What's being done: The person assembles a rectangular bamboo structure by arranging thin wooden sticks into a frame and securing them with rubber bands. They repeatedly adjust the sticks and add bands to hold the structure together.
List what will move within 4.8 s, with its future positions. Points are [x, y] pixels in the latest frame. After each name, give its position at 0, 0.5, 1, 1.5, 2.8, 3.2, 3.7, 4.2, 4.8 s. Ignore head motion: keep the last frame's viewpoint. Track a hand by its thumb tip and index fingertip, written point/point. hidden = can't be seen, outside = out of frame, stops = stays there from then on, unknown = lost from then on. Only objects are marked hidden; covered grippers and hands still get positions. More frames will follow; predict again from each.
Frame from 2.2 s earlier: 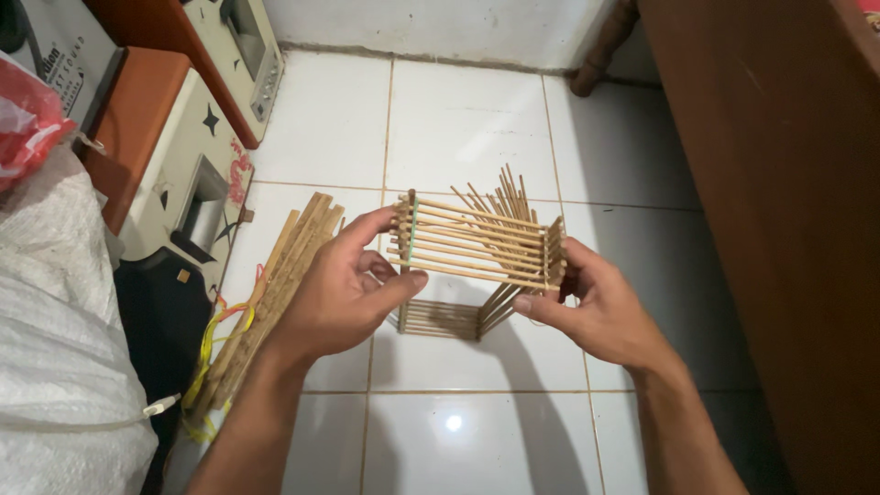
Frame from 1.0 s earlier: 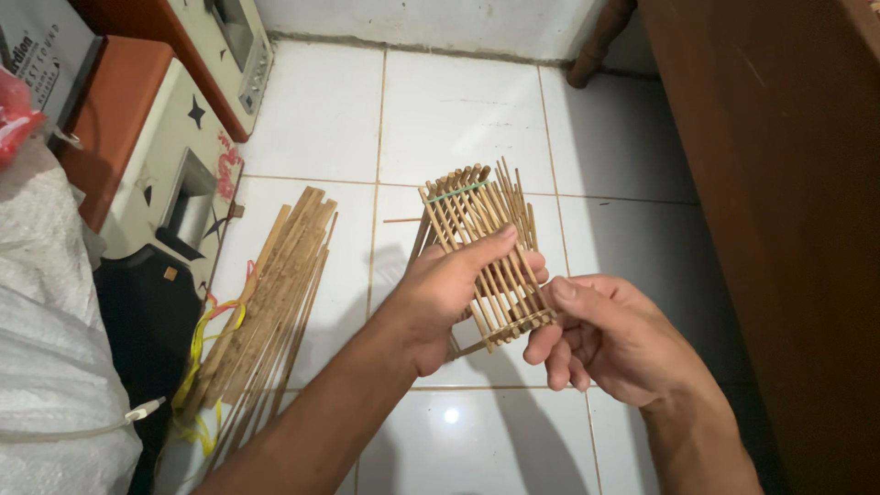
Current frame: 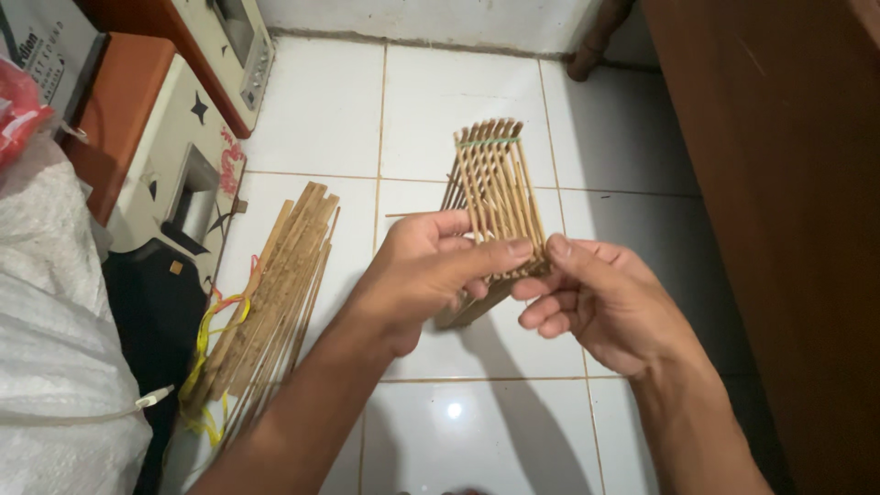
rectangular bamboo stick frame: [495, 209] [499, 195] [505, 187] [506, 184] [496, 175] [489, 175] [489, 169] [492, 170] [502, 167]
left hand: [521, 247]/[513, 242] [517, 230]/[508, 227] [521, 218]/[510, 214] [520, 218]/[508, 205] [517, 200]/[507, 216] [506, 200]/[496, 204] [506, 197]/[495, 202] [509, 198]/[487, 205] [501, 190]/[498, 199]
right hand: [560, 239]/[528, 267] [557, 227]/[524, 250] [556, 215]/[524, 241] [554, 215]/[525, 239] [542, 207]/[514, 224] [527, 203]/[497, 223] [523, 198]/[499, 214] [525, 202]/[500, 219] [528, 198]/[510, 214]

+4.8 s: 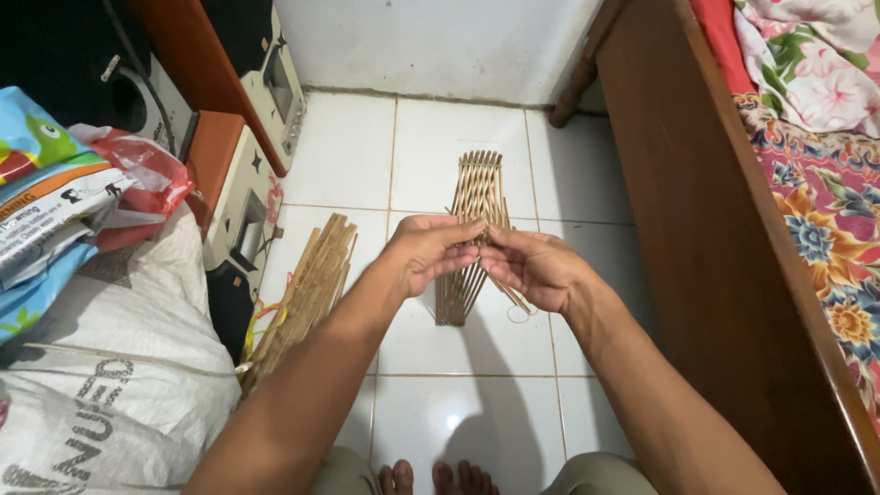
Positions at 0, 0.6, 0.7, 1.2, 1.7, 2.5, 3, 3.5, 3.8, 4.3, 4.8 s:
left hand: [478, 224]/[477, 228] [481, 228]/[476, 233] [483, 231]/[476, 234] [483, 228]/[468, 222] [484, 229]/[465, 224] [464, 230]/[449, 202] [468, 256]/[471, 233] [471, 252]/[471, 225] [480, 226]/[450, 210] [481, 237]/[450, 222] [479, 239]/[462, 228]

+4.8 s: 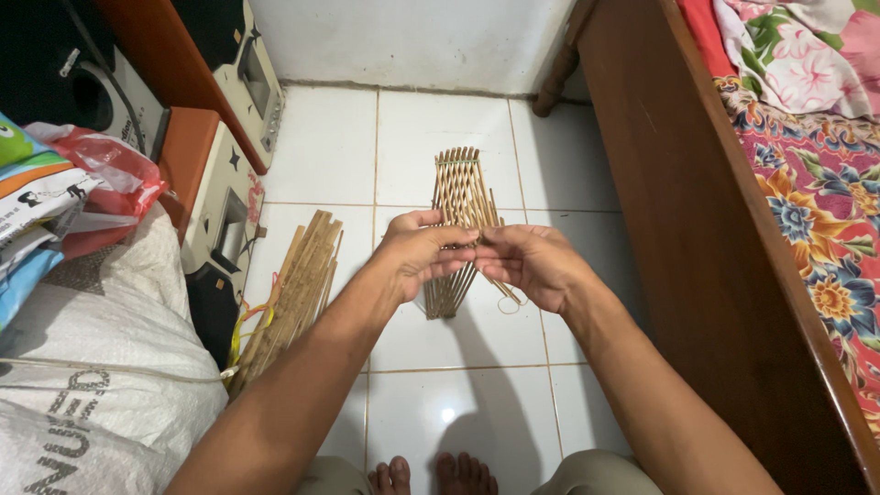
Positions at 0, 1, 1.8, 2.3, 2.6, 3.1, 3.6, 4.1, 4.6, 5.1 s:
rectangular bamboo stick frame: [461, 206] [458, 204] [452, 198] [450, 201] [451, 217] [461, 227] [466, 216] [455, 221] stops
left hand: [471, 233]/[453, 221] [469, 234]/[466, 230] [468, 212]/[457, 224] [473, 210]/[470, 229] [489, 218]/[485, 238] [511, 247]/[511, 266] [476, 231]/[379, 167] [409, 187]/[418, 196] [417, 192]/[388, 188] [403, 188]/[406, 207]
right hand: [491, 231]/[481, 240] [487, 233]/[482, 240] [503, 210]/[497, 219] [517, 206]/[508, 212] [527, 203]/[515, 210] [513, 209]/[515, 207] [521, 198]/[526, 189] [501, 204]/[511, 195] [504, 201]/[511, 192] [507, 199]/[512, 189]

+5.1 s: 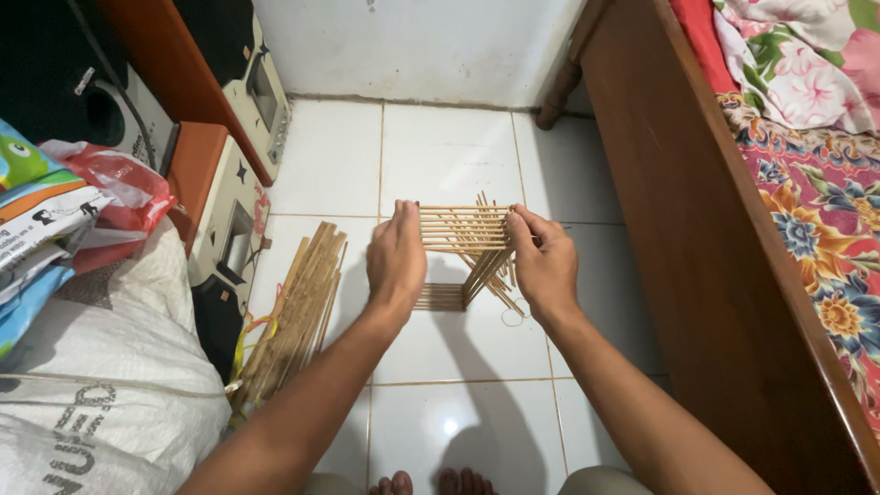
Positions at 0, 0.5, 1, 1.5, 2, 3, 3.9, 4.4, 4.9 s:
rectangular bamboo stick frame: [462, 237] [467, 241] [464, 267] [481, 276] [471, 281] [470, 296] [472, 297] [469, 298] [477, 297]
left hand: [409, 205]/[411, 223] [421, 202]/[425, 225] [430, 210]/[427, 219] [429, 206]/[424, 208] [445, 222]/[454, 230] [470, 237]/[467, 248] [471, 234]/[468, 243] [476, 232]/[473, 247] [477, 228]/[475, 242]
right hand: [511, 217]/[515, 207] [526, 214]/[515, 224] [500, 246]/[512, 279] [494, 252]/[489, 245] [480, 257]/[476, 249] [484, 233]/[479, 247] stops

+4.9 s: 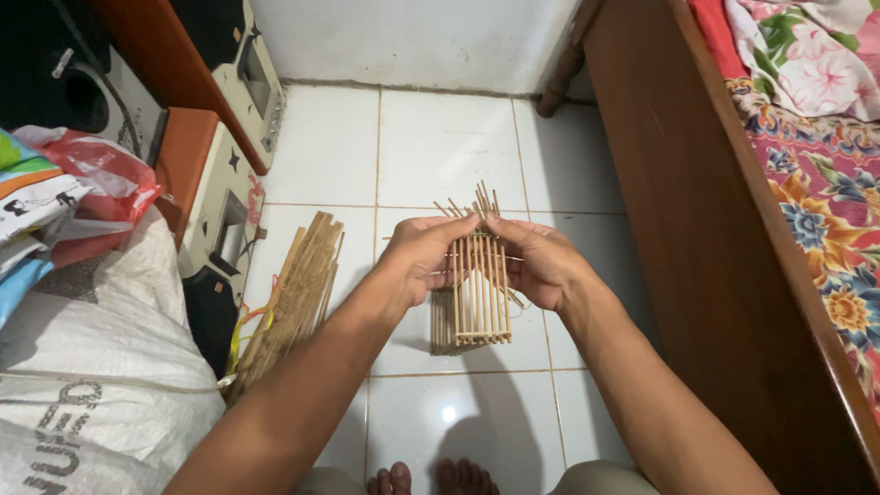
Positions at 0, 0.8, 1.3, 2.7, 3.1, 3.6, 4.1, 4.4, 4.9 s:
left hand: [477, 215]/[475, 229] [477, 194]/[480, 212] [477, 192]/[481, 212] [480, 195]/[479, 212] [478, 196]/[477, 209] [469, 197]/[474, 209] [466, 198]/[471, 206] [463, 198]/[471, 212] [462, 232]/[468, 182]
right hand: [489, 218]/[482, 230] [491, 198]/[489, 214] [490, 197]/[490, 210] [492, 197]/[484, 210] [491, 199]/[482, 211] [487, 201]/[481, 212] [486, 201]/[481, 211] [485, 202]/[480, 212] [505, 205]/[480, 212]

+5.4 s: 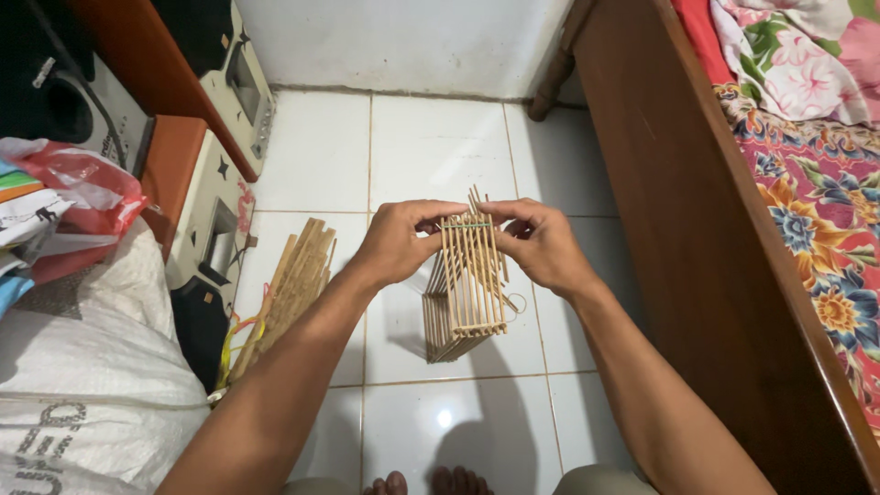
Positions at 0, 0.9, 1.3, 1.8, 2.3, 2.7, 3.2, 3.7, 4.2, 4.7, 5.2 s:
rectangular bamboo stick frame: [470, 282] [473, 285] [474, 287] [471, 286] [471, 287] [472, 287] [472, 286] [468, 280] [444, 256] [460, 242] [463, 238]
left hand: [459, 236]/[466, 205] [462, 235]/[469, 216] [462, 236]/[471, 220] [460, 241]/[468, 216] [462, 243]/[472, 220] [462, 241]/[473, 221] [463, 241]/[475, 219] [460, 234]/[469, 215] [422, 212]/[413, 179] [423, 221]/[410, 183] [436, 236]/[425, 194]
right hand: [486, 233]/[480, 209] [486, 232]/[479, 217] [484, 233]/[478, 221] [486, 234]/[483, 217] [482, 236]/[479, 217] [483, 235]/[478, 218] [481, 236]/[478, 216] [483, 238]/[487, 202] [460, 288]/[480, 229] [491, 274]/[503, 214] [505, 264]/[507, 207]

